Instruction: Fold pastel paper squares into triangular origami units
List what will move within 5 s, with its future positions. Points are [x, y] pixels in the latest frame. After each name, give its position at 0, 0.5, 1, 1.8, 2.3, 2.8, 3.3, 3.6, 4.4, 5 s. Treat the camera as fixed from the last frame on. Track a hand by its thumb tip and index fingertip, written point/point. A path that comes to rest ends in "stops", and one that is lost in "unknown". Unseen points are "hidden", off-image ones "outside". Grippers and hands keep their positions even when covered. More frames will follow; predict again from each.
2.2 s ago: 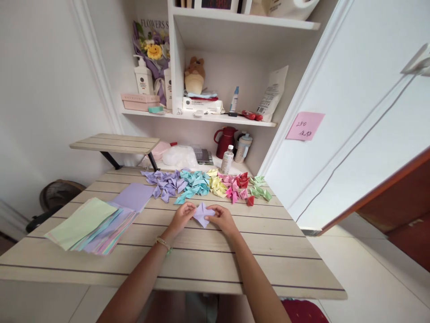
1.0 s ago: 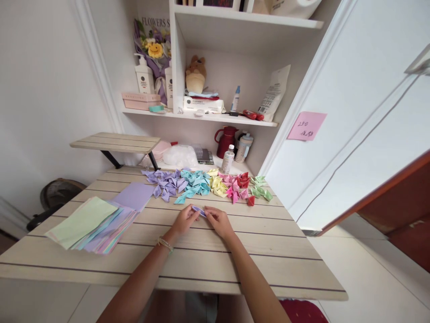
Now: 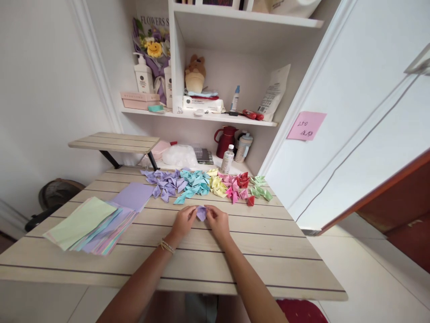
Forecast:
right hand: [207, 212]/[204, 207] [209, 211]/[208, 210] [203, 219]/[202, 210] [206, 213]/[204, 224] [209, 217]/[204, 212] [209, 214]/[209, 211] [205, 216]/[204, 216] [206, 218]/[204, 214] [206, 217]/[204, 213] [202, 216]/[199, 210]

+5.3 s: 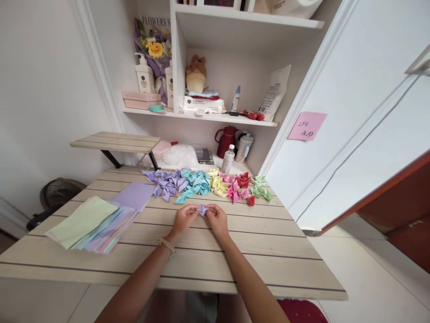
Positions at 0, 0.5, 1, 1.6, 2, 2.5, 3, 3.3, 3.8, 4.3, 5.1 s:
lavender paper square: [202, 210] [201, 215] [199, 215] [199, 216] [197, 215] [202, 210] [200, 213] [199, 211] [202, 210] [199, 208] [155, 193]
left hand: [199, 214]/[199, 210] [200, 213]/[201, 212] [199, 213]/[200, 214] [198, 212]/[200, 214] [196, 209]/[196, 209] [202, 214]/[202, 206] [203, 214]/[200, 213] [200, 210]/[197, 211] [199, 210]/[198, 210] [196, 207]/[193, 201] [194, 205]/[191, 198]
right hand: [207, 211]/[204, 208] [205, 215]/[203, 211] [204, 216]/[203, 216] [203, 217]/[202, 217] [201, 218]/[199, 217] [206, 214]/[207, 213] [203, 217]/[203, 214] [206, 216]/[205, 212] [202, 216]/[203, 209] [205, 215]/[203, 209] [153, 198]/[152, 187]

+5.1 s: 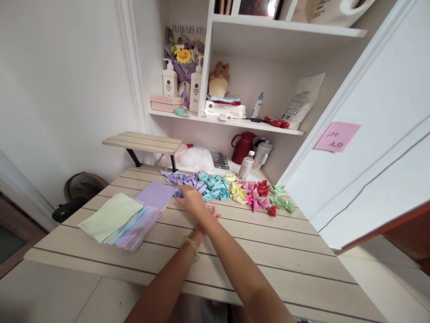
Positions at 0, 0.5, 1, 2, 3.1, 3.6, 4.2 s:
pale green paper square: [112, 216] [169, 207] [216, 200] [222, 204] [223, 203] [224, 206] [223, 209]
left hand: [216, 209]/[211, 201] [217, 212]/[214, 205] [221, 215]/[213, 199] [219, 208]/[212, 198] [222, 212]/[220, 213] [223, 216]/[221, 206] [222, 214]/[217, 205]

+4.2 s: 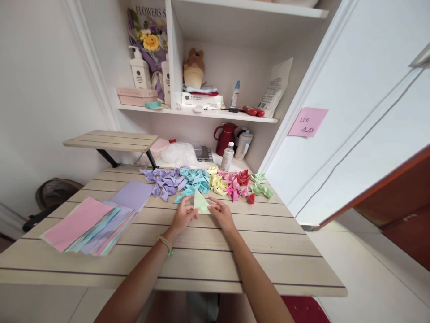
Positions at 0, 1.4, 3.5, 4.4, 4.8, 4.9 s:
pale green paper square: [200, 204] [206, 219] [201, 220] [205, 212] [202, 210] [202, 209]
left hand: [199, 209]/[195, 200] [201, 210]/[201, 211] [199, 210]/[197, 207] stops
right hand: [209, 208]/[209, 199] [209, 216]/[204, 214] [209, 219]/[203, 213] [210, 207]/[212, 206] [206, 214]/[207, 205] [206, 215]/[206, 205]

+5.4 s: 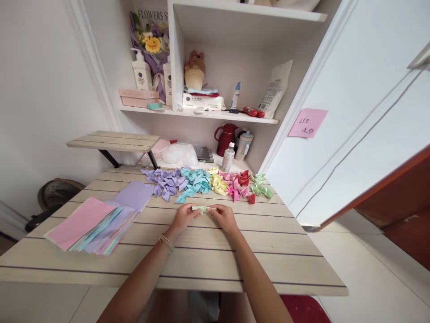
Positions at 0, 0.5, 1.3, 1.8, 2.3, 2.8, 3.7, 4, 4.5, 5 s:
pale green paper square: [202, 209] [204, 211] [203, 213] [206, 218] [204, 216] [202, 213] [206, 214] [204, 210] [200, 212] [203, 212]
left hand: [201, 211]/[199, 210] [199, 209]/[197, 213] [199, 208]/[200, 210] [201, 214]/[201, 213] [201, 215]/[197, 203] [201, 215]/[198, 202] [202, 217]/[200, 210] [203, 214]/[204, 213] [200, 211]/[202, 209] [201, 211]/[203, 207]

